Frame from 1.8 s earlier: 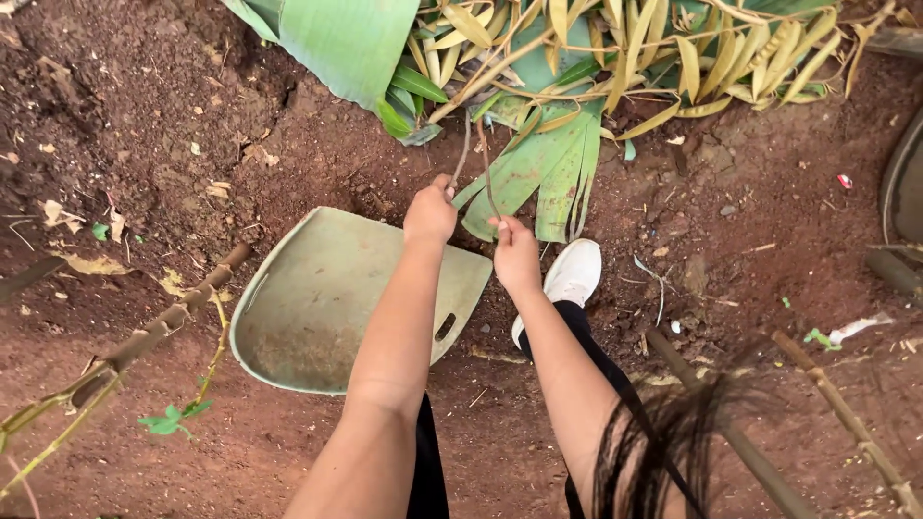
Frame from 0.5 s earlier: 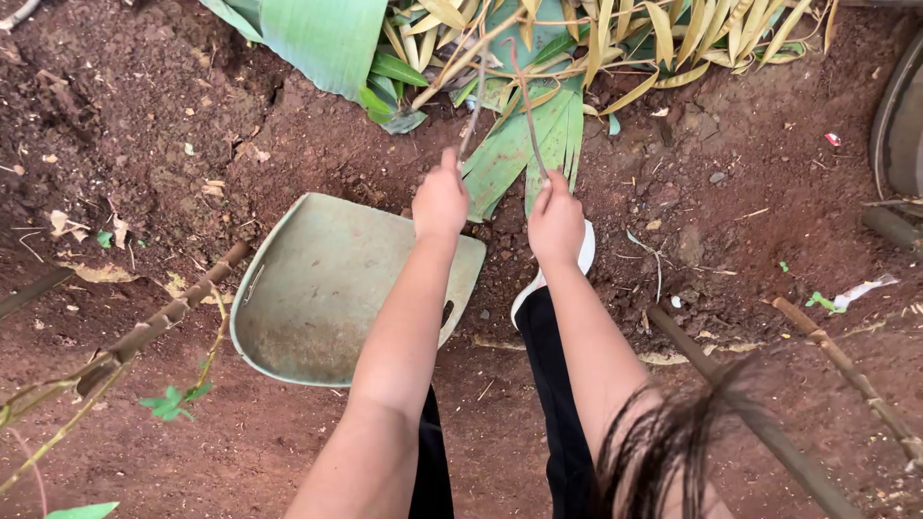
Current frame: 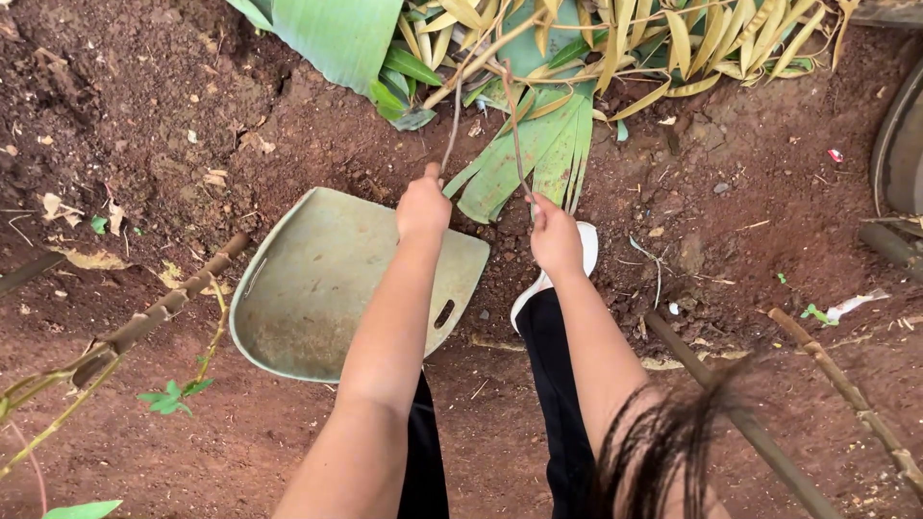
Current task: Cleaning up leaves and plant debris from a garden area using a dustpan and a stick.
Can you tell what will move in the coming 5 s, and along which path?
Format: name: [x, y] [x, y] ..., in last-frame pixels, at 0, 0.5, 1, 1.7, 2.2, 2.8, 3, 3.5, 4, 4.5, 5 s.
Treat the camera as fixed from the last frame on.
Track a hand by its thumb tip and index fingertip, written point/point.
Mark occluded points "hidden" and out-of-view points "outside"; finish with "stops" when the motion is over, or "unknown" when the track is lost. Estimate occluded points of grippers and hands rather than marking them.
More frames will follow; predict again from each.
thin grey-brown stick: [454, 124] [469, 149] [443, 194] [494, 198] [520, 166] [526, 194] [510, 213] [520, 203] [550, 133] [510, 121] [499, 178]
curved reddish-brown stick: [515, 136] [540, 244] [500, 262] [589, 206] [592, 170] [560, 201] [549, 206] [614, 220] [609, 182] [566, 142] [562, 209]
left hand: [438, 188]/[437, 172] [437, 224]/[441, 209] [421, 260]/[424, 241] [467, 241]/[469, 224] [494, 205]/[498, 188] [497, 227]/[504, 213] [488, 240]/[494, 223] [495, 238]/[500, 219] [520, 194]/[524, 167] [481, 173]/[479, 173] [474, 217]/[477, 206]
right hand: [539, 209]/[529, 194] [532, 272]/[518, 251] [521, 320]/[524, 316] [590, 258]/[579, 257] [596, 208]/[583, 211] [557, 249]/[547, 255] [543, 263]/[534, 271] [594, 283]/[585, 281] [617, 214]/[613, 218] [594, 203]/[593, 200] [568, 281]/[567, 272]

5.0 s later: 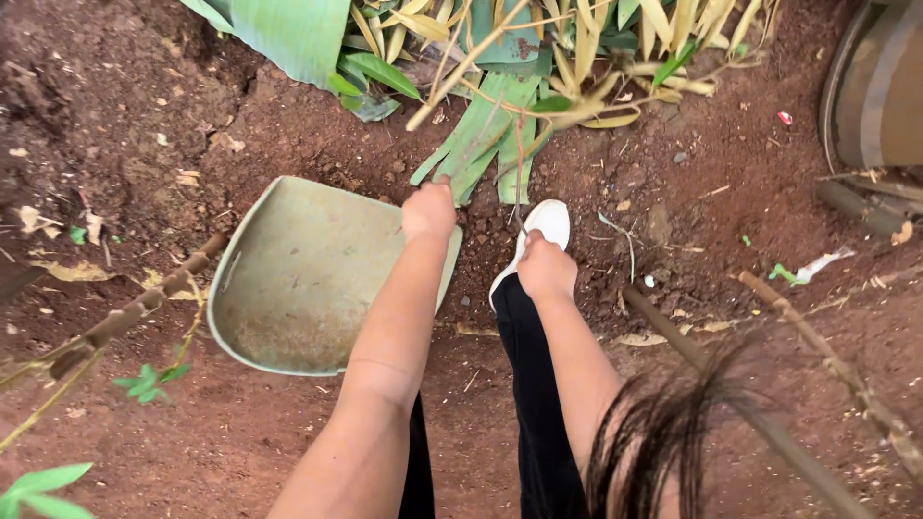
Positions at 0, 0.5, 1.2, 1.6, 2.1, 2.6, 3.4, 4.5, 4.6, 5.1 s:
thin grey-brown stick: [459, 155] [453, 209] [426, 250] [421, 259] [425, 267] [441, 251] [428, 227] [450, 236] stops
curved reddish-brown stick: [519, 182] [490, 280] [487, 319] [504, 324] [465, 311] [470, 280] hidden [457, 256] stops
long thin twig with yellow leaves: [591, 107] [563, 275] [558, 327] [556, 303] [556, 303] [556, 303] [556, 303] [556, 303] [575, 200] [643, 224]
thick branch with yellow leaves: [479, 50] [479, 50] [479, 50] [479, 50] [479, 50] [479, 50] [479, 50] [479, 50] [479, 50] [507, 100]
left hand: [438, 196]/[440, 187] [413, 276]/[416, 262] [394, 313]/[397, 297] [381, 319]/[384, 305] [380, 325]/[385, 305] [417, 298]/[411, 286] [418, 275]/[411, 267] [444, 188]/[450, 160] [437, 180]/[442, 150] [439, 169]/[456, 134]
right hand: [531, 251]/[530, 243] [493, 324]/[492, 321] [491, 368]/[492, 364] [489, 356]/[489, 352] [492, 352]/[488, 346] [491, 336]/[485, 323] [533, 303]/[529, 289] [529, 211]/[532, 184] [524, 205]/[529, 179] [560, 222]/[555, 212]

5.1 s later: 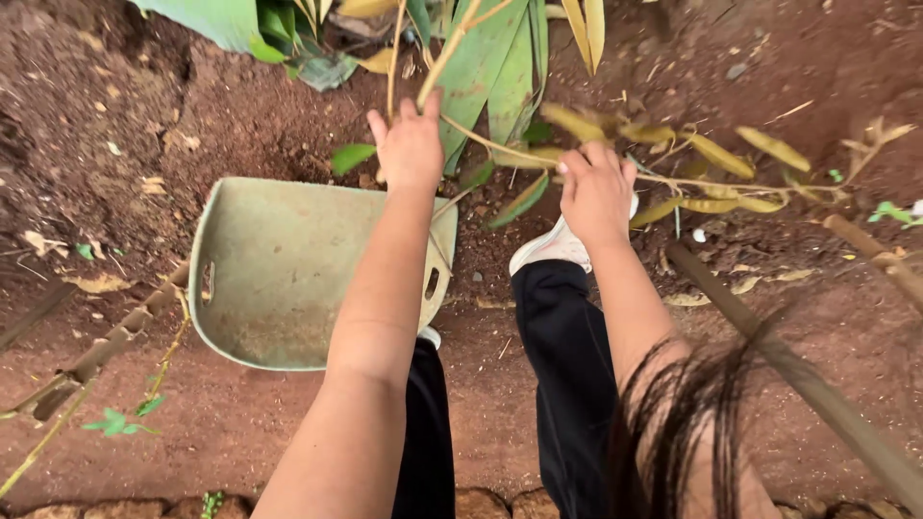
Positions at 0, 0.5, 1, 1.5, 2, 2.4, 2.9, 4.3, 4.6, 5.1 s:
long thin twig with yellow leaves: [671, 180] [698, 147] [757, 171] [674, 317] [582, 334] [597, 343] [584, 269] outside outside outside
thick branch with yellow leaves: [464, 26] outside outside [566, 11] outside outside outside [444, 57] stops
left hand: [416, 129]/[430, 80] [476, 154]/[487, 85] [472, 160]/[527, 126] [523, 157]/[527, 130] [513, 139]/[521, 104] [465, 117]/[485, 71] [380, 148]/[405, 117] outside outside outside
right hand: [570, 177]/[563, 165] [503, 153]/[502, 128] [530, 170]/[529, 160] [521, 175]/[522, 181] [525, 172]/[513, 190] [514, 230]/[509, 227] [618, 173]/[608, 153] outside outside outside

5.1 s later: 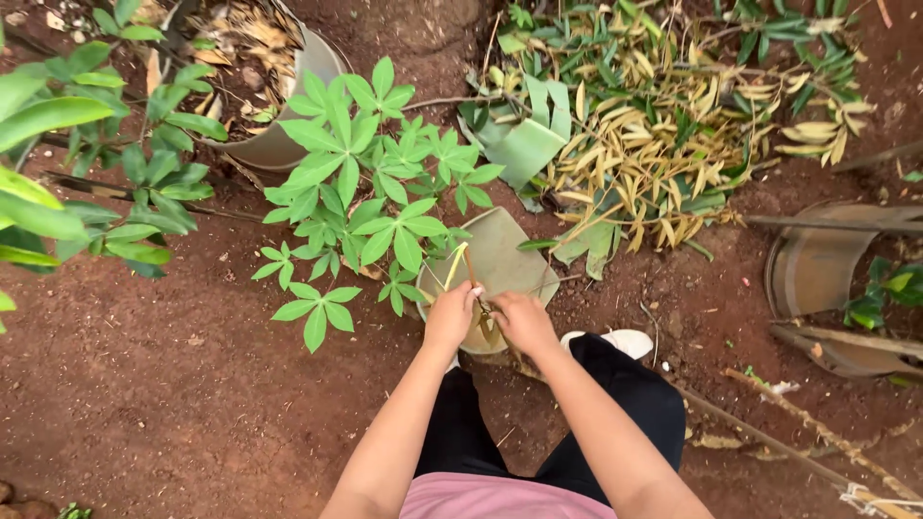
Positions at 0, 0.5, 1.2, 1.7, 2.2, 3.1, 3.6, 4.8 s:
long thin twig with yellow leaves: [477, 300] [498, 292] [483, 290] [472, 277] [475, 275] [494, 268] [506, 269] [450, 286]
left hand: [479, 288]/[476, 292] [496, 300]/[492, 283] [468, 299]/[478, 276] [464, 285]/[464, 279] [473, 285]/[465, 280] [486, 283]/[483, 259] [489, 278]/[482, 268] [445, 296]/[446, 290]
right hand: [492, 316]/[488, 300] [508, 294]/[505, 290] [506, 294]/[491, 285] [525, 281]/[502, 271] [494, 280]/[492, 275] [501, 270]/[492, 263] [505, 277]/[497, 272] [571, 260]/[573, 246]

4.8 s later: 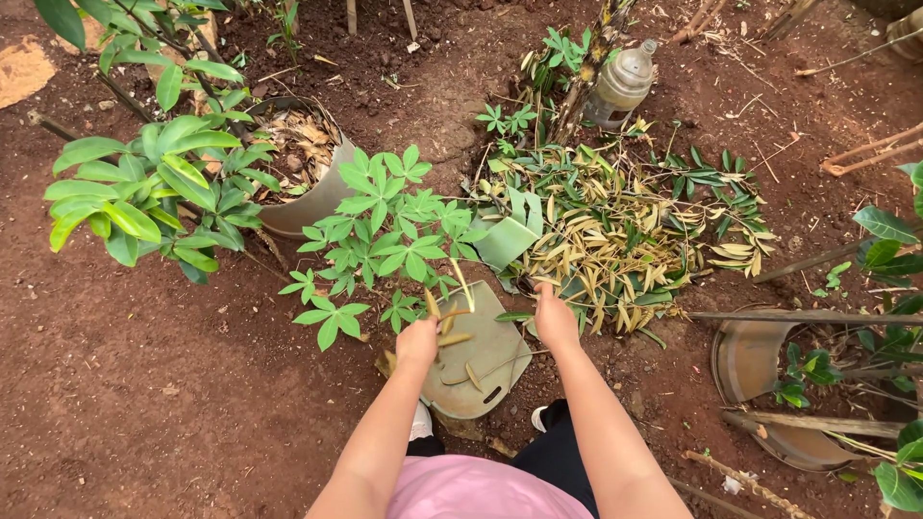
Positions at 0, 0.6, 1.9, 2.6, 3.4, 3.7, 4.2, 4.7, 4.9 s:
long thin twig with yellow leaves: [440, 320] [459, 322] [466, 316] [439, 319] [439, 319] [444, 317] [460, 314] stops
left hand: [435, 328]/[436, 325] [450, 313]/[455, 308] [464, 323]/[462, 324] [443, 320]/[443, 321] [444, 317]/[442, 318] [449, 316]/[447, 317] [462, 317]/[458, 318] [458, 319]/[456, 319] [456, 325]/[456, 325]
right hand: [538, 299]/[540, 289] [497, 316]/[486, 310] [482, 314]/[483, 314] [499, 307]/[496, 296] [485, 309]/[482, 306] [477, 311]/[477, 309] [472, 313]/[476, 307] [479, 311]/[472, 305] [491, 316]/[478, 311]

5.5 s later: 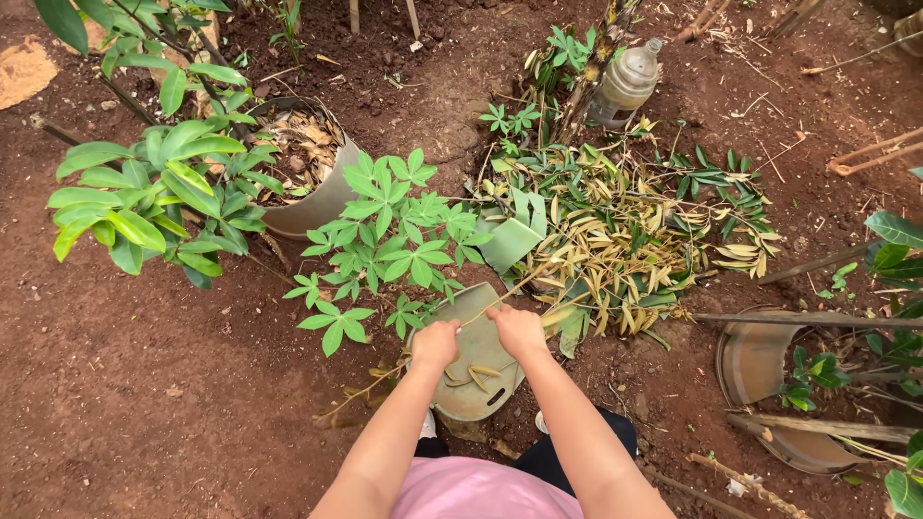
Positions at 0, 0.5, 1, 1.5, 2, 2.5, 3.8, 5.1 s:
long thin twig with yellow leaves: [451, 330] [454, 329] [445, 334] [384, 369] [402, 362] [415, 355] [480, 301] [478, 316]
left hand: [452, 335]/[456, 331] [454, 335]/[461, 327] [444, 343]/[451, 332] [407, 355]/[410, 352] [415, 353]/[417, 350] [426, 346]/[427, 345] [479, 306]/[478, 306] [473, 327]/[468, 324]
right hand: [506, 322]/[492, 316] [536, 307]/[530, 301] [550, 305]/[549, 294] [607, 298]/[603, 295] [554, 304]/[554, 302] [536, 304]/[537, 301] [469, 339]/[470, 331] [491, 317]/[489, 309]

